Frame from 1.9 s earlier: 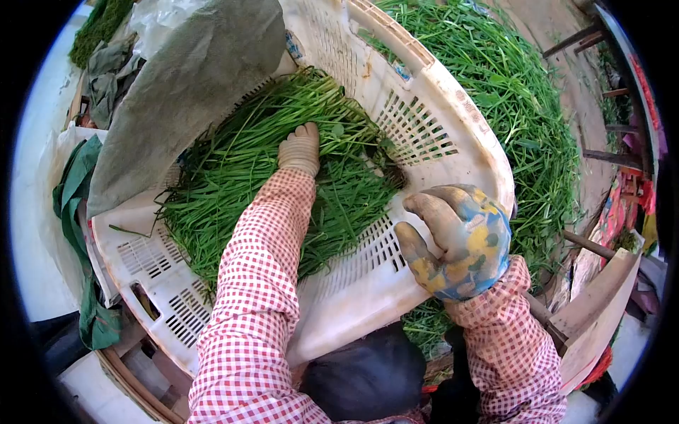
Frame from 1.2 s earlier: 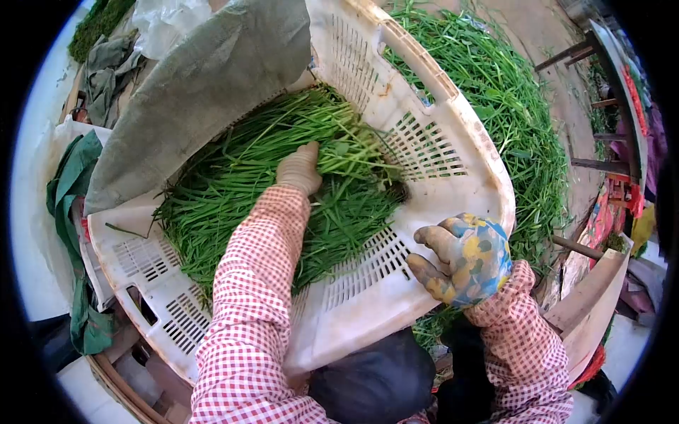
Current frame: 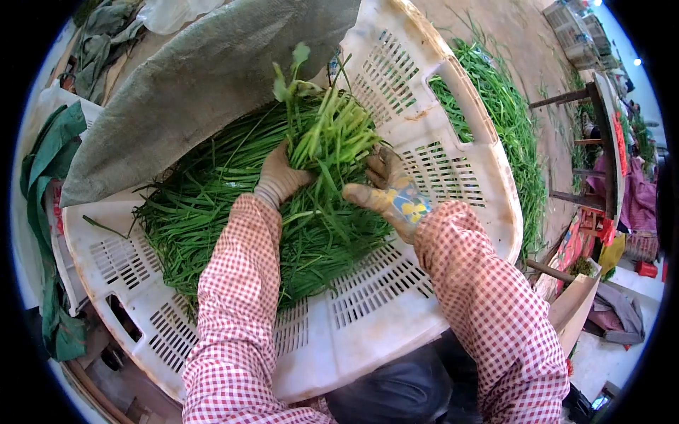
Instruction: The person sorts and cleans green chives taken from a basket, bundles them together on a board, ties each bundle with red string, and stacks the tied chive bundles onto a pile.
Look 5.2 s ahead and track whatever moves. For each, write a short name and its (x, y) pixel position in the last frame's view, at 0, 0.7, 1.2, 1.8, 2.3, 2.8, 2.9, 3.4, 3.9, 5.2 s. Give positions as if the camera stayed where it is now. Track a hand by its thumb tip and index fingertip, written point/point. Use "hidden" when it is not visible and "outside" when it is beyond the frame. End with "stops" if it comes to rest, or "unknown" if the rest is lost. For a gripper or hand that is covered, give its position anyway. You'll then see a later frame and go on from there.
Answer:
bunch of green chives: (324, 151) (322, 155) (346, 150) (328, 139) (331, 140) (316, 167) (319, 165) (329, 154) (297, 158) (557, 323)
left hand: (321, 171)/(291, 141) (327, 212)/(311, 181) (332, 153)/(337, 124) (314, 156)/(294, 99) (324, 158)/(300, 114) (313, 115)/(298, 90) (330, 93)/(316, 76) (352, 187)/(326, 110) (349, 198)/(327, 144) (265, 264)/(256, 218)
right hand: (347, 187)/(379, 151) (357, 170)/(348, 159) (366, 150)/(360, 152) (359, 140)/(354, 136) (340, 143)/(336, 114) (348, 164)/(335, 149) (345, 153)/(330, 152) (342, 156)/(347, 121) (338, 151)/(348, 122) (617, 317)/(630, 294)

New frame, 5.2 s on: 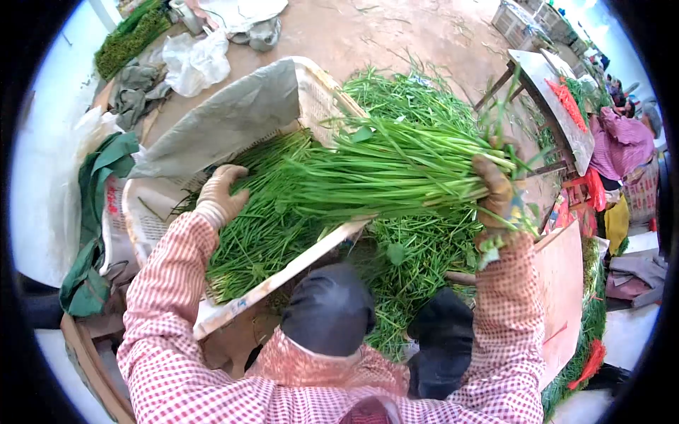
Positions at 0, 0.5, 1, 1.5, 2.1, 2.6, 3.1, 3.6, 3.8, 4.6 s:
bunch of green chives: (393, 172) (381, 327) (403, 295) (556, 285) (625, 256) (626, 248) (577, 252) (472, 324) (426, 333) (320, 313)
left hand: (248, 193)/(246, 172) (294, 277)/(394, 251) (349, 308)/(410, 270) (538, 347)/(550, 251) (601, 318)/(618, 285) (558, 329)/(592, 264) (486, 344)/(490, 296) (472, 293)/(490, 300) (441, 320)/(461, 304) (292, 370)/(304, 341)
right hand: (478, 158)/(492, 142) (391, 402)/(394, 409) outside (580, 310)/(569, 257) (604, 272)/(601, 253) (577, 290)/(582, 264) (534, 272)/(527, 249) (469, 293)/(477, 273) (404, 360)/(400, 351) (430, 344)/(389, 325)

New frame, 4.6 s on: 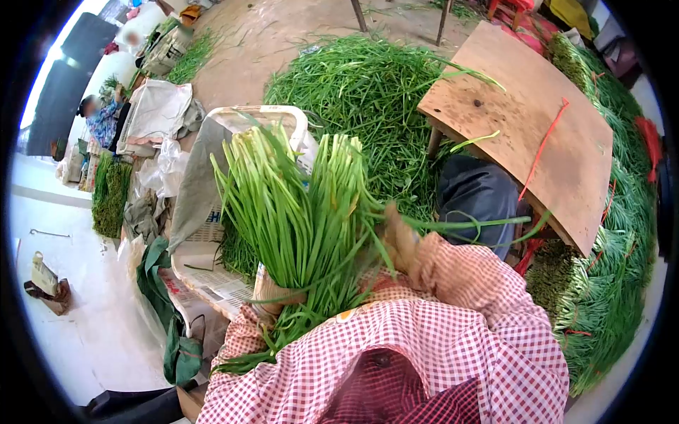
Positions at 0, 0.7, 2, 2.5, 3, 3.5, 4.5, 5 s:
bunch of green chives: (297, 233) (325, 235) (346, 227) hidden hidden hidden hidden hidden
left hand: (305, 289)/(304, 263) (316, 293)/(329, 269) (357, 289)/(359, 241) unknown
right hand: (387, 201)/(355, 211) (410, 46)/(414, 69) (368, 160)/(368, 155) (329, 161)/(330, 159) (452, 58)/(460, 52) (389, 134)/(385, 119) (410, 144)/(407, 139) (486, 48)/(479, 45)

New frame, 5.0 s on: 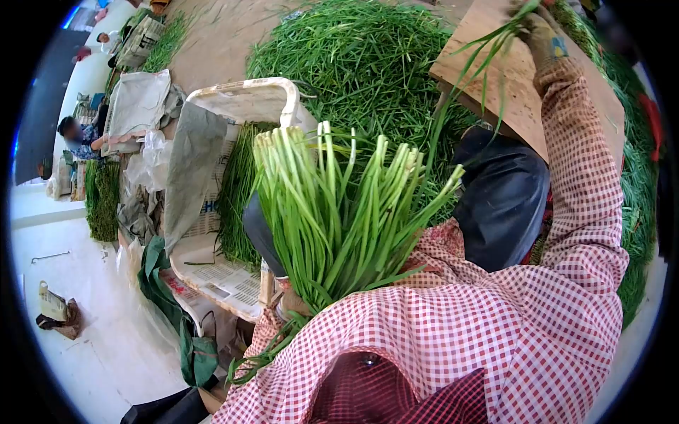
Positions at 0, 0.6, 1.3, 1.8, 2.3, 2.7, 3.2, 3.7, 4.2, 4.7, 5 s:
bunch of green chives: hidden hidden hidden hidden hidden (350, 212) (348, 215) (341, 215) (387, 219) (407, 231) (404, 221)
right hand: (509, 12)/(500, 7) (351, 171)/(336, 154) (382, 66)/(390, 62) (363, 165)/(366, 158) (377, 188)/(369, 171) (389, 91)/(387, 85) (377, 116)/(376, 110) (389, 194)/(388, 167) (391, 105)/(335, 115) (417, 100)/(398, 107) (416, 53)/(412, 80)

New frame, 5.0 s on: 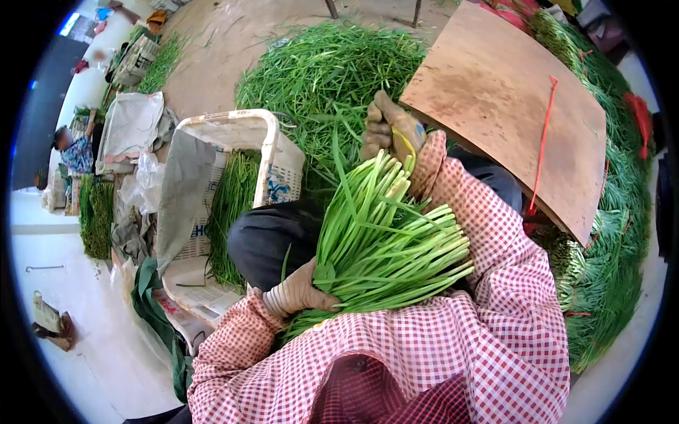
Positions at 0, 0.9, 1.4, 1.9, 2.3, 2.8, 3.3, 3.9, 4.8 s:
bunch of green chives: (371, 246) (340, 239) (341, 242) (337, 241) (335, 236) (349, 233) (332, 235) (333, 241) (364, 254)
left hand: (341, 308)/(355, 257) (335, 295)/(319, 249) (334, 293)/(317, 250) (331, 297)/(314, 252) (327, 298)/(314, 253) (339, 292)/(317, 254) (326, 296)/(305, 256) (321, 301)/(317, 252) (340, 180)/(341, 176)
right hand: (378, 87)/(373, 113) (392, 87)/(388, 89) (353, 158)/(353, 162) (391, 134)/(395, 128) (341, 185)/(341, 183) (351, 134)/(359, 129) (433, 204)/(427, 207) (347, 139)/(312, 139) (375, 151)/(355, 149)

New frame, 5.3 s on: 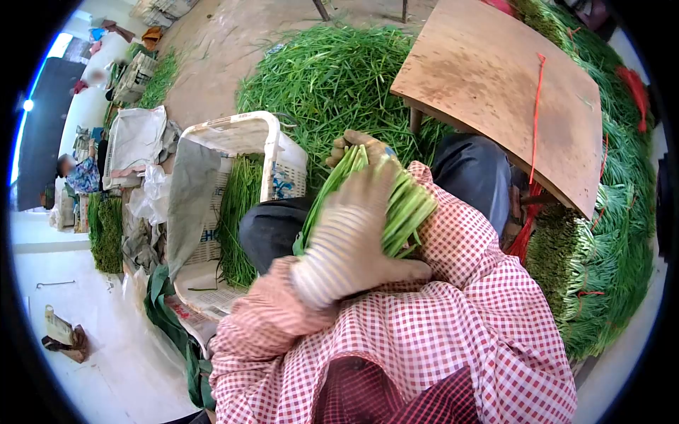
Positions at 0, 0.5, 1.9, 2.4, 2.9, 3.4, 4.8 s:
bunch of green chives: (377, 217) (336, 228) (328, 129) (303, 139) (320, 159) (331, 177) (324, 156)
left hand: (409, 257)/(381, 159) (365, 224)/(314, 155) (371, 217)/(334, 149) (364, 270)/(368, 255) (365, 270)/(373, 252) (352, 207)/(338, 201) (374, 267)/(372, 253)
right hand: (360, 126)/(351, 136) (393, 127)/(336, 140) (293, 53)/(297, 26) (322, 36)/(321, 24) (291, 75)/(290, 62) (325, 119)/(329, 101) (322, 73)/(321, 59)

